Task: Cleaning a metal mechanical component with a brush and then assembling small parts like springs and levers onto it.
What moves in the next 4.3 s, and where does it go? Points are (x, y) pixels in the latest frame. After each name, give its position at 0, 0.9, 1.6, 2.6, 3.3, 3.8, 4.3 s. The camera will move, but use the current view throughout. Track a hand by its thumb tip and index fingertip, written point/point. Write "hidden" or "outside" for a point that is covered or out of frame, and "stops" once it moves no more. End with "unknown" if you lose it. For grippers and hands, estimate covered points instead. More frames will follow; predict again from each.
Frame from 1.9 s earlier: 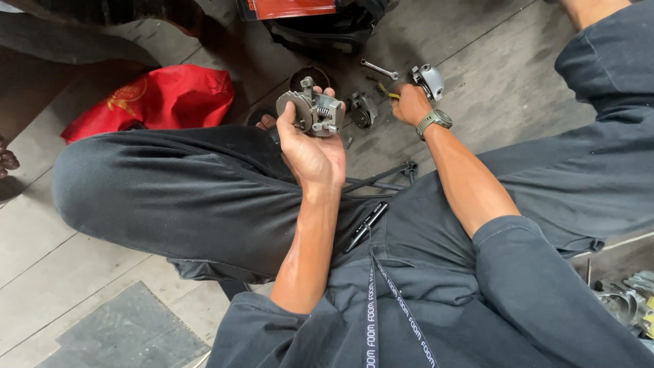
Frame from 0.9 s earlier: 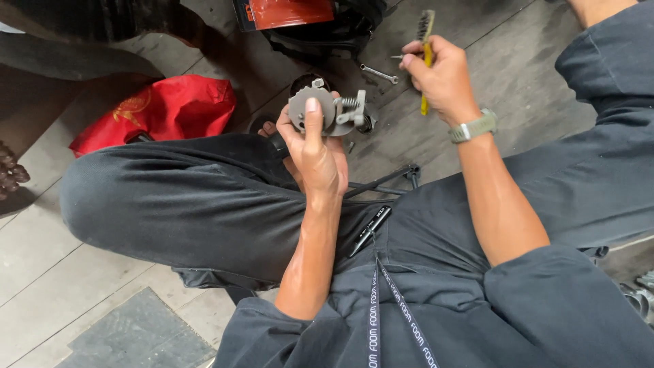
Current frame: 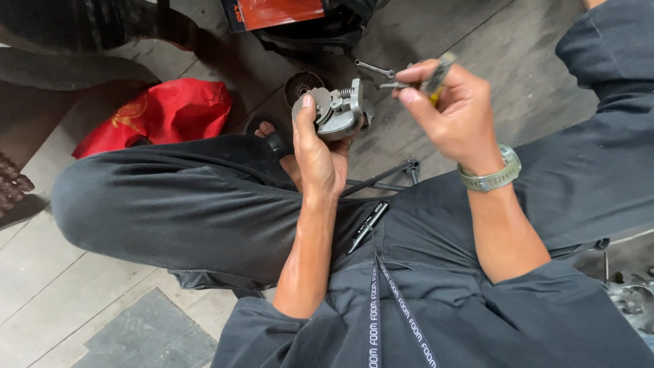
yellow-handled wire brush: (437, 84) (427, 93) (424, 96) (424, 87) stops
left hand: (306, 98)/(322, 93) (318, 105)/(323, 98) (321, 106)/(319, 96) (326, 108)/(320, 96) stops
right hand: (403, 90)/(403, 76) (395, 95)/(395, 85) (395, 91)/(393, 90) (397, 86)/(399, 114) (396, 84)/(409, 118) (396, 77)/(399, 116) (392, 84)/(397, 112)

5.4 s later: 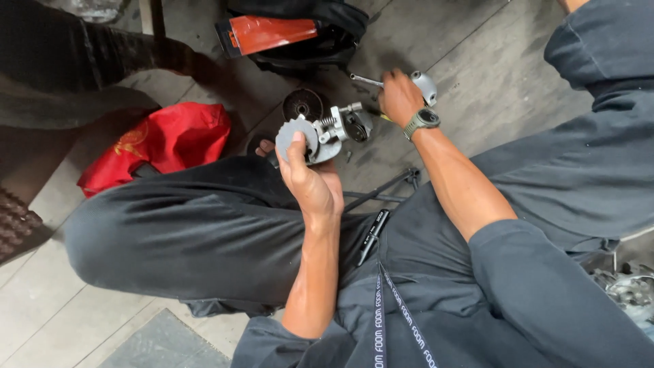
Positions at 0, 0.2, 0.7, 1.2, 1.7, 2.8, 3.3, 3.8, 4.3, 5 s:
metal mechanism with toothed disc and spring: (311, 139) (309, 140) (309, 140) (310, 140) (307, 142) (320, 141) (321, 140) (323, 141) (329, 153) (323, 147)
small silver wrench: (369, 81) (369, 81) (364, 83) (366, 79) (366, 77) (411, 128) (385, 147) (396, 146) (422, 105) (436, 156)
thin metal adjuster bolt: (350, 107) (347, 110) (347, 110) (350, 113) (346, 114) (368, 118) (368, 115) (371, 118) (380, 140) (373, 130)
left hand: (294, 131)/(293, 124) (293, 133)/(293, 131) (296, 136)/(293, 129) (297, 137)/(292, 131) (293, 138)/(288, 132) (305, 136)/(301, 125) (305, 134)/(298, 123) (308, 136)/(300, 124) (315, 146)/(305, 123) (309, 141)/(304, 121)
right hand: (381, 93)/(388, 84) (379, 91)/(380, 81) (378, 88)/(379, 82) (375, 87)/(379, 79) (376, 87)/(379, 78) (406, 128)/(400, 129) (393, 145)/(384, 149) (391, 141)/(383, 141) (406, 106)/(394, 115) (396, 148)/(387, 139)

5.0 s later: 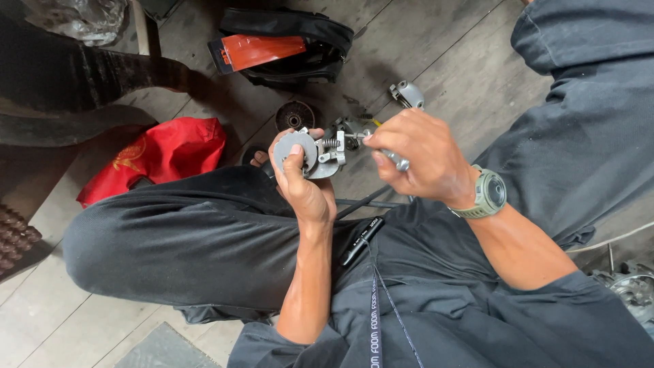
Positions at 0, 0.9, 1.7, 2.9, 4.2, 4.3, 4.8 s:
small silver wrench: (386, 152) (398, 102) (397, 117) (389, 151) (385, 154) stops
right hand: (376, 152)/(368, 143) (397, 104)/(382, 116) (381, 124)/(371, 120) (378, 150)/(371, 142) (374, 155)/(366, 144) (374, 155)/(366, 144) (367, 154)/(361, 142)

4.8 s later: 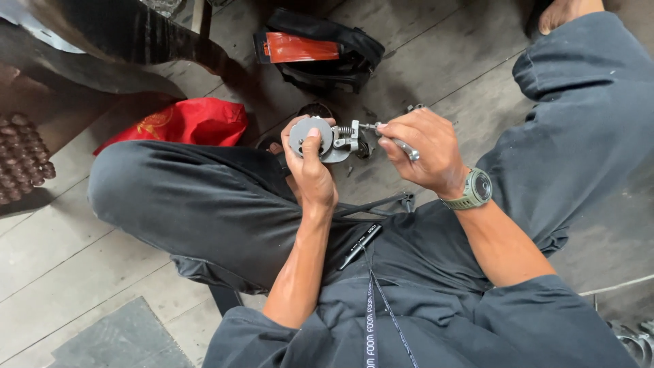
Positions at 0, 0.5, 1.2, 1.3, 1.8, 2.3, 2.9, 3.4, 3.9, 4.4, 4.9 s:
small silver wrench: (398, 142) (392, 153) (396, 114) (398, 113) (419, 113) (403, 130) (385, 137) (404, 113) (387, 147) (381, 148) (412, 112)
thin metal adjuster bolt: (369, 126) (371, 128) (373, 148) (372, 148) (367, 133) (359, 127) (357, 127) (369, 141) (361, 134) (360, 130) (369, 144)
left hand: (315, 131)/(308, 117) (321, 126)/(306, 109) (300, 139)/(290, 105) (297, 138)/(288, 104) (291, 130)/(292, 110) (290, 128)/(293, 113) (292, 127)/(294, 113) (299, 131)/(305, 113) stops
right hand: (384, 141)/(381, 131) (376, 151)/(376, 140) (392, 110)/(378, 120) (394, 107)/(384, 112) (425, 103)/(404, 106) (398, 124)/(387, 122) (374, 135)/(370, 128) (413, 92)/(392, 117) (375, 152)/(370, 141) (365, 147)/(362, 139) (421, 96)/(397, 113)

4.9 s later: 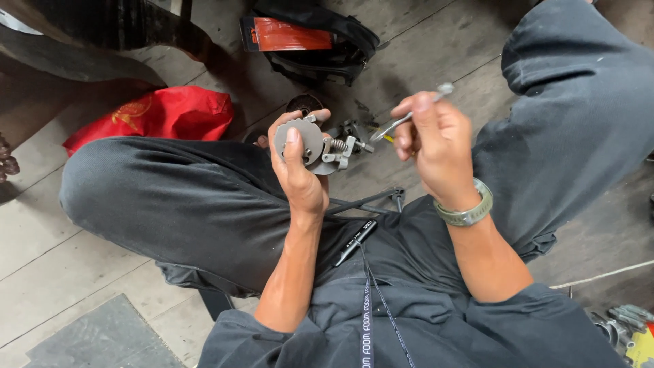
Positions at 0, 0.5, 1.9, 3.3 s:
small silver wrench: (411, 114) (376, 164) (373, 171) (369, 171)
right hand: (421, 99)/(395, 114) (366, 172)/(361, 160) (364, 182)/(362, 171) (360, 177)/(353, 166)

